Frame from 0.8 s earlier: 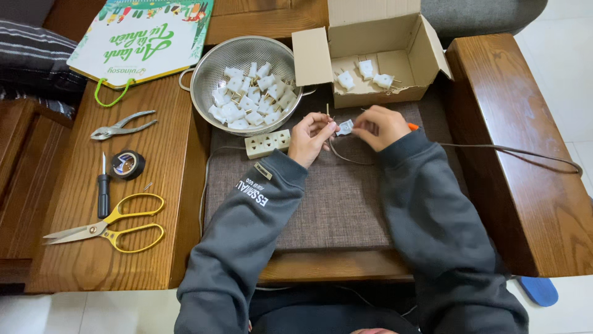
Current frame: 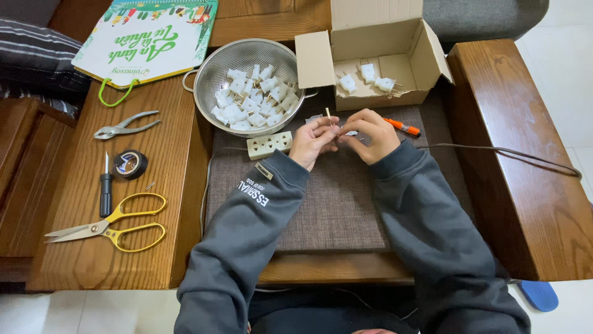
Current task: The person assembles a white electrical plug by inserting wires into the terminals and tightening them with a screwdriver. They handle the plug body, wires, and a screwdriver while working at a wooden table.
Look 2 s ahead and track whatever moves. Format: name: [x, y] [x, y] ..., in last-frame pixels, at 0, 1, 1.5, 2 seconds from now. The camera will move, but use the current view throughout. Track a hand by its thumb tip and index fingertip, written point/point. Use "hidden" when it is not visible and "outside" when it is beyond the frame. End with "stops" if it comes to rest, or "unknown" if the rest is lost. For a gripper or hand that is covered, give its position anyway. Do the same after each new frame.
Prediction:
orange screwdriver: [395, 123] [395, 123] [385, 120] [369, 106]
brass plug pin: [328, 114] [341, 134] [334, 133] [335, 138]
left hand: [338, 128]/[337, 120] [341, 128]/[337, 122] [331, 121]/[331, 118] [329, 120]/[330, 115]
right hand: [340, 136]/[342, 133] [346, 131]/[349, 130] [385, 128]/[392, 118] [370, 109]/[368, 101]

